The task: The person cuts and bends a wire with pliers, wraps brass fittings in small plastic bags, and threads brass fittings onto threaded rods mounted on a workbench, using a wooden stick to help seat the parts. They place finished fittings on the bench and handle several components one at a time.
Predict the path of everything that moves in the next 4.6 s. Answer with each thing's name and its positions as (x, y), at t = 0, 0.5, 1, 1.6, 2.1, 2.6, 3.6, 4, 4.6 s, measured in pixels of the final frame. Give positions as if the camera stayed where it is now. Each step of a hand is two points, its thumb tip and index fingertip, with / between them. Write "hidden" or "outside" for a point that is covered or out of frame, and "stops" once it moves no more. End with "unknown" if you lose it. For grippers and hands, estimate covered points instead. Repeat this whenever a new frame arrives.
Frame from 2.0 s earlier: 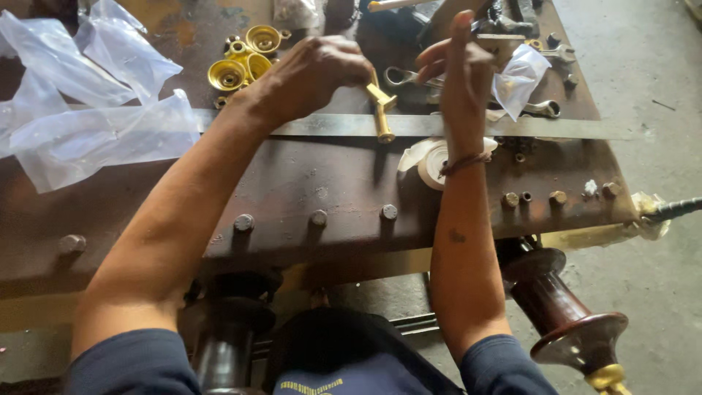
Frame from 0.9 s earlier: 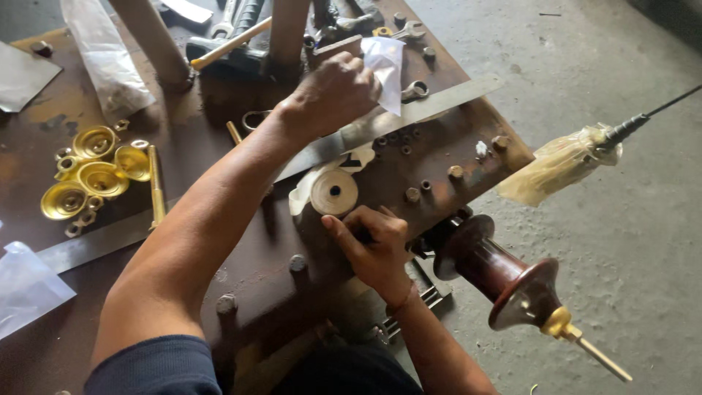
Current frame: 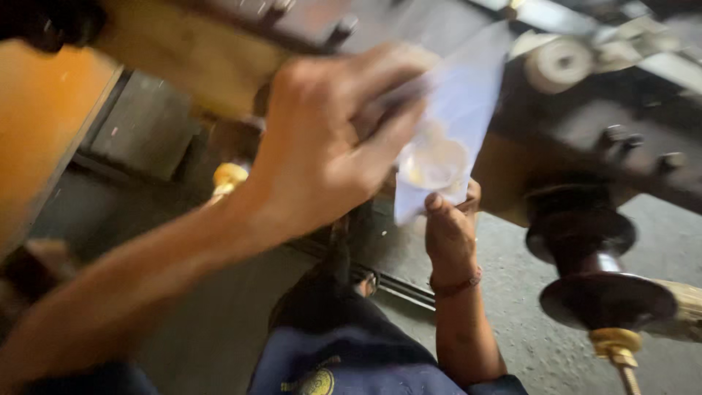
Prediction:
small translucent plastic bag: (448, 132) (330, 241) (268, 271) (223, 212) (229, 211) (232, 226) (357, 271) (347, 321) (311, 372)
brass threaded rod with bell-shaped cap: (434, 159) (330, 244) hidden hidden hidden (230, 246) (356, 297) (342, 324) (305, 393)
left hand: (408, 114)/(416, 84) (294, 258)/(293, 244) (267, 267)/(266, 259) (220, 211)/(211, 212) (224, 203)/(210, 207) (221, 192)/(225, 205) (339, 263)/(339, 259) (333, 307)/(334, 303) (303, 320)/(309, 317)
right hand: (423, 193)/(441, 164) (365, 235)/(368, 220) (288, 256)/(298, 257) (279, 209)/(288, 227) (270, 217)/(273, 229) (273, 202)/(282, 224) (362, 276)/(364, 273) (353, 296)/(355, 286) (325, 341)/(337, 324)

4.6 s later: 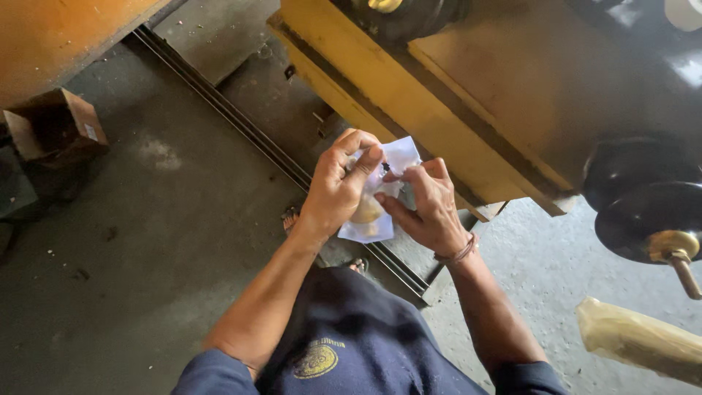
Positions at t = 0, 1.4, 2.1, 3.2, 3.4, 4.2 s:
small translucent plastic bag: (378, 192) (352, 203) (398, 217) (403, 227) (396, 226) (425, 257)
brass threaded rod with bell-shaped cap: (369, 206) (349, 233) (393, 230) (403, 233) (395, 232) (425, 264)
left hand: (382, 151)/(382, 159) (348, 160)/(345, 172) (377, 192)/(380, 194) unknown
right hand: (378, 197)/(398, 181) (350, 222)/(357, 211) (378, 248)/(388, 225) (386, 236)/(395, 241) (377, 237)/(387, 242) (404, 258)/(419, 262)

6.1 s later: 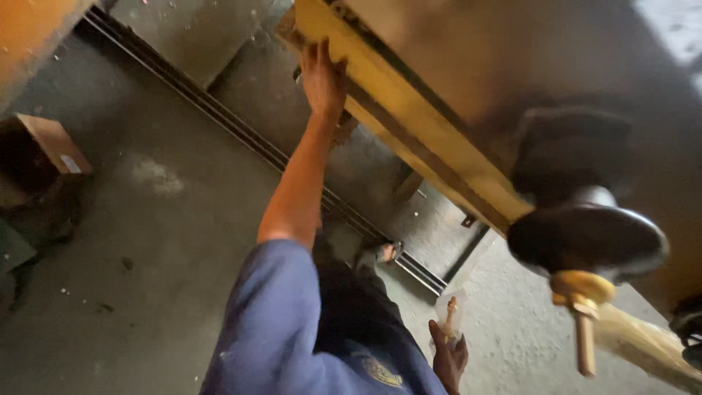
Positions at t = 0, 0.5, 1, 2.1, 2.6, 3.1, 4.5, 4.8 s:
small translucent plastic bag: (450, 315) (439, 332) (436, 328) (473, 316) (496, 291) (517, 309) (457, 355) outside
brass threaded rod with bell-shaped cap: (449, 320) (438, 335) (436, 334) (470, 318) (491, 297) (515, 321) (325, 279) (331, 306)
right hand: (434, 324)/(441, 325) (422, 340)/(432, 344) (419, 340)/(428, 345) (456, 322)/(463, 323) (481, 312)/(493, 298) (497, 342)/(509, 308) (466, 387)/outside (685, 371)/(646, 358)

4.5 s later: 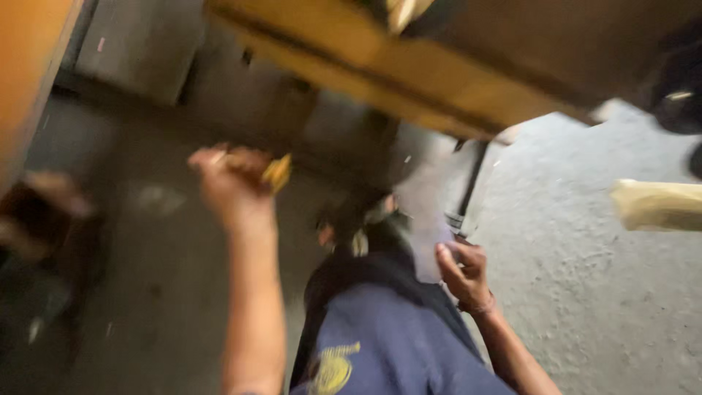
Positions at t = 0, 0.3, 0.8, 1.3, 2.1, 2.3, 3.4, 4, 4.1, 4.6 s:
small translucent plastic bag: (426, 217) (639, 36) outside outside stops
brass threaded rod with bell-shaped cap: (261, 170) (285, 204) (361, 218) (415, 172) (498, 145) (471, 159) (601, 43) outside outside outside
left hand: (202, 153)/(226, 151) (249, 164)/(266, 178) (353, 168)/(357, 187) (406, 128)/(410, 138) (502, 78)/(498, 74) (461, 102)/(459, 100) outside outside outside outside
right hand: (442, 243)/(444, 260) (611, 99)/(579, 115) outside outside (538, 141)/(474, 152) (507, 160)/(470, 169) (573, 68)/(565, 88) (622, 7)/(622, 12) outside/(625, 10) outside/(635, 2)

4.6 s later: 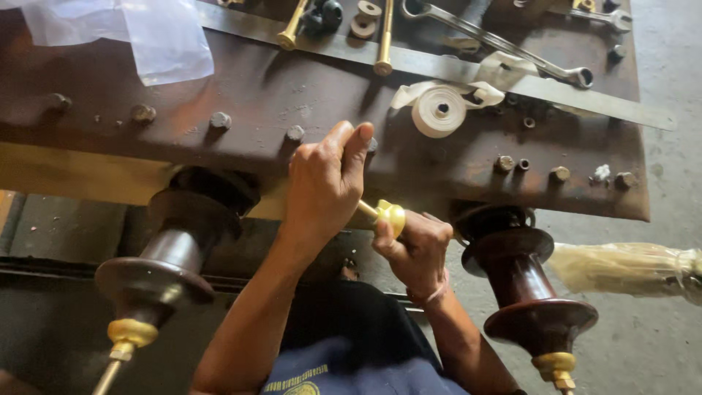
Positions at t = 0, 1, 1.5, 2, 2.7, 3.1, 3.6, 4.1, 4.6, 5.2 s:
brass threaded rod with bell-shaped cap: (380, 215) (403, 186) (394, 186) (442, 198) (358, 350) (358, 310) (383, 295) (383, 306) (350, 347) outside
left hand: (367, 130)/(349, 157) (384, 133)/(360, 157) (388, 116)/(369, 133) unknown
right hand: (383, 213)/(391, 215) (408, 196)/(403, 208) (404, 186)/(399, 206) (471, 202)/(455, 193) (362, 341)/(376, 359) (359, 304)/(364, 316) (386, 291)/(381, 302) (384, 299)/(385, 308) (353, 335)/(358, 352) outside

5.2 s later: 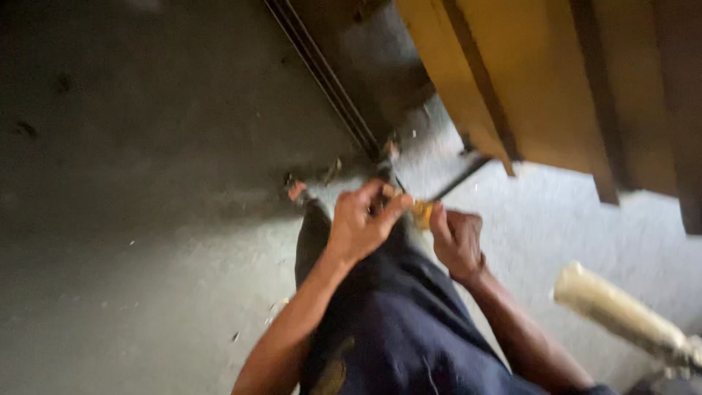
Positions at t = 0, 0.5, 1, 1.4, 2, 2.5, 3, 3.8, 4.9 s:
brass threaded rod with bell-shaped cap: (416, 208) (415, 237) (544, 207) outside outside outside outside outside outside
left hand: (405, 193)/(389, 200) (426, 196)/(393, 212) (593, 176)/(546, 174) outside outside outside outside outside outside
right hand: (424, 219)/(428, 233) (438, 232)/(430, 246) (564, 207)/(529, 225) outside outside outside outside outside outside

